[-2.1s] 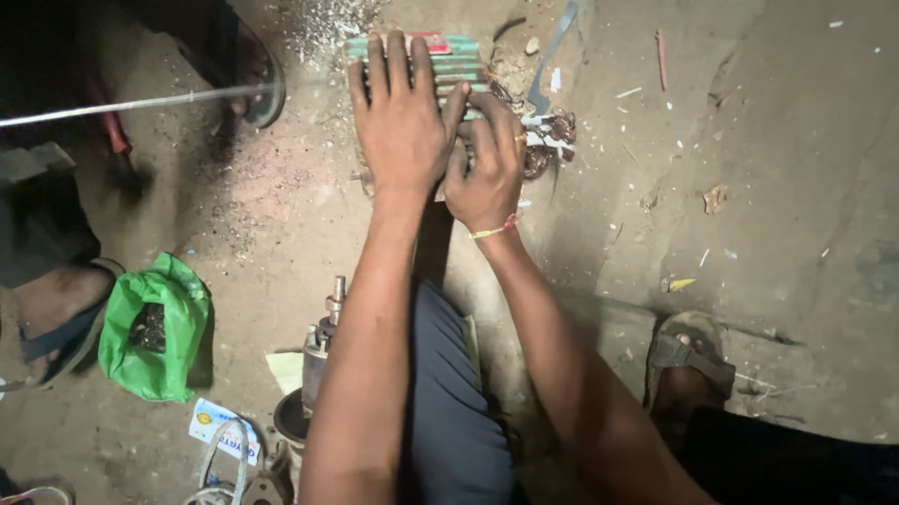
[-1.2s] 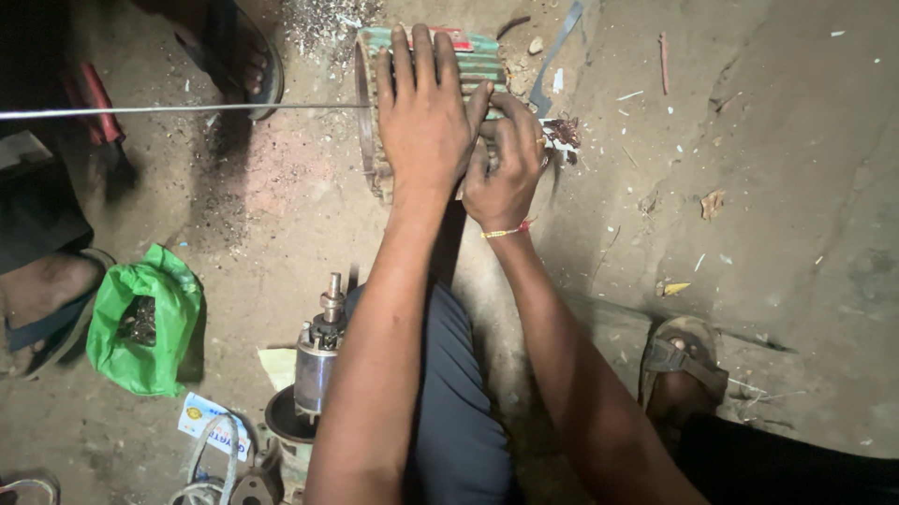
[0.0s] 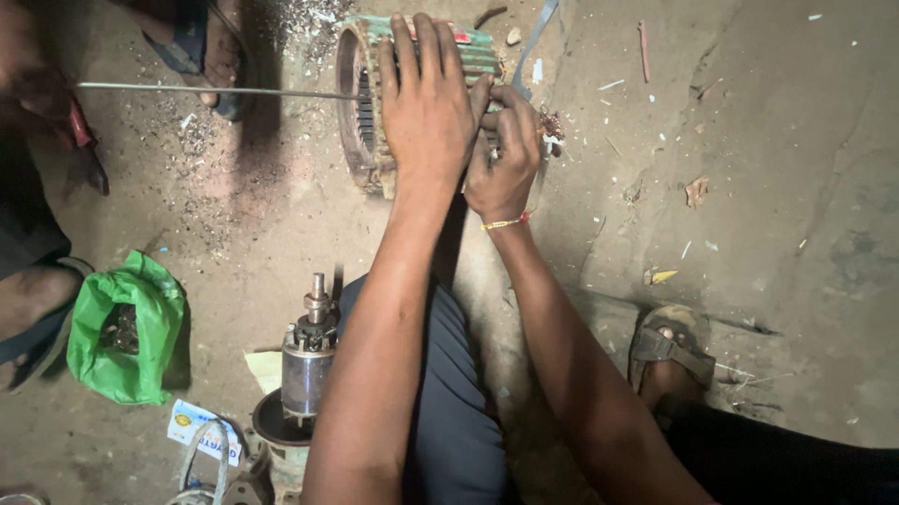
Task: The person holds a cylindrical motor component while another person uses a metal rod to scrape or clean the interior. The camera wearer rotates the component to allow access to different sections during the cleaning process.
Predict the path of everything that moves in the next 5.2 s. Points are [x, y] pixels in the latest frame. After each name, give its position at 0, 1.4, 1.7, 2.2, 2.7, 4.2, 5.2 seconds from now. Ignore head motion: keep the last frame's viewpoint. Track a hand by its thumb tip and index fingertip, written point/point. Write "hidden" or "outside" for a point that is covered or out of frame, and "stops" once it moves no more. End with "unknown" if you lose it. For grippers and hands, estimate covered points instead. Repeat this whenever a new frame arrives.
left hand: [485, 72]/[435, 16] [487, 77]/[439, 20] [473, 75]/[425, 22] [462, 75]/[413, 23] [479, 74]/[429, 13] [411, 147]/[365, 159] [374, 150]/[347, 171]
right hand: [481, 130]/[483, 122] [482, 131]/[485, 114] [471, 134]/[472, 122] [461, 134]/[461, 120] [470, 129]/[474, 118] [483, 132]/[488, 116] [451, 133]/[457, 125]

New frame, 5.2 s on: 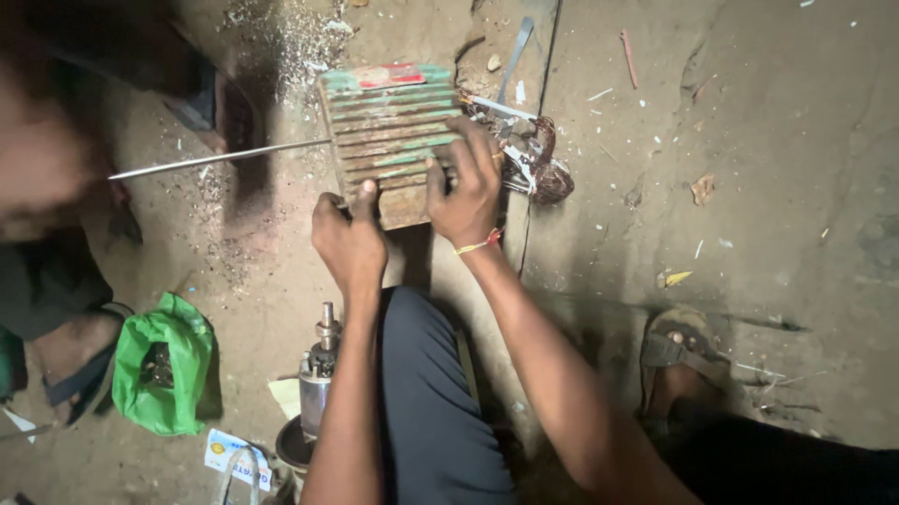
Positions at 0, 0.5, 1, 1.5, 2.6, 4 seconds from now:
green ribbed motor stator housing: [398, 143] [400, 141] [404, 140] [411, 138] stops
left hand: [368, 184]/[347, 205] [379, 184]/[350, 198] [385, 185]/[354, 195] [397, 179]/[351, 182] [410, 172]/[372, 185] [399, 175]/[360, 184]
right hand: [437, 162]/[441, 154] [446, 162]/[448, 153] [454, 161]/[457, 154] [466, 158]/[470, 155] [472, 154]/[479, 150] [461, 151]/[470, 152]

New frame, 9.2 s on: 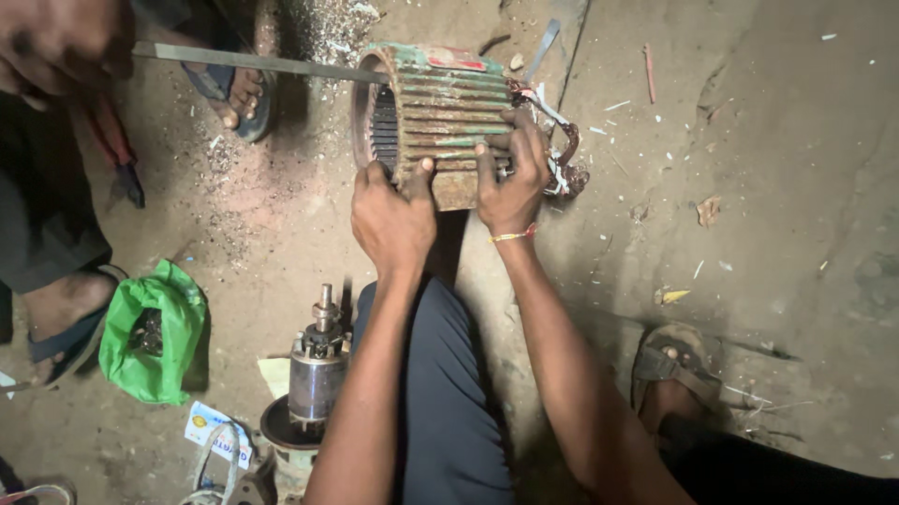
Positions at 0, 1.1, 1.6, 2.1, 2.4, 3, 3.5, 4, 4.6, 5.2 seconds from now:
left hand: [424, 162]/[382, 170] [420, 165]/[381, 171] [411, 165]/[372, 169] [413, 164]/[373, 170] [412, 165]/[373, 170] [416, 160]/[380, 169] [429, 154]/[395, 166] [435, 157]/[401, 163] [434, 155]/[399, 163] [441, 154]/[408, 157]
right hand: [484, 147]/[494, 148] [481, 147]/[492, 149] [471, 147]/[484, 148] [473, 146]/[485, 148] [472, 147]/[484, 149] [477, 145]/[487, 143] [484, 139]/[496, 139] [492, 137]/[502, 137] [491, 137]/[502, 135] [499, 135]/[510, 132]

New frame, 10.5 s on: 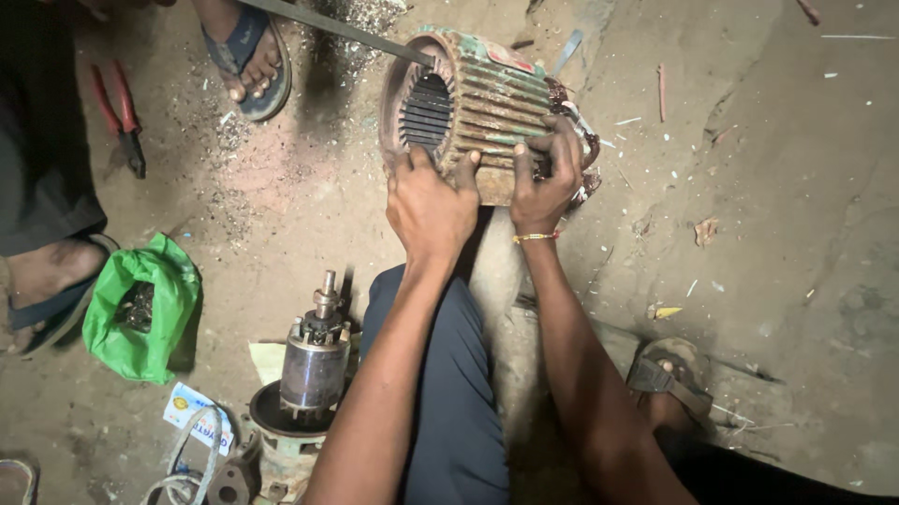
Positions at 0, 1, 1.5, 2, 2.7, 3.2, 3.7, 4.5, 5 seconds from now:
left hand: [470, 155]/[417, 154] [465, 154]/[415, 157] [434, 154]/[397, 162] [430, 154]/[394, 159] [442, 146]/[401, 151] [455, 145]/[414, 152] [455, 146]/[417, 154] [455, 147]/[416, 153] [463, 147]/[424, 148]
right hand: [520, 146]/[532, 148] [515, 145]/[527, 148] [489, 143]/[504, 146] [486, 141]/[503, 142] [496, 141]/[511, 135] [506, 135]/[520, 136] [507, 134]/[522, 135] [507, 135]/[524, 138] [514, 134]/[531, 136]

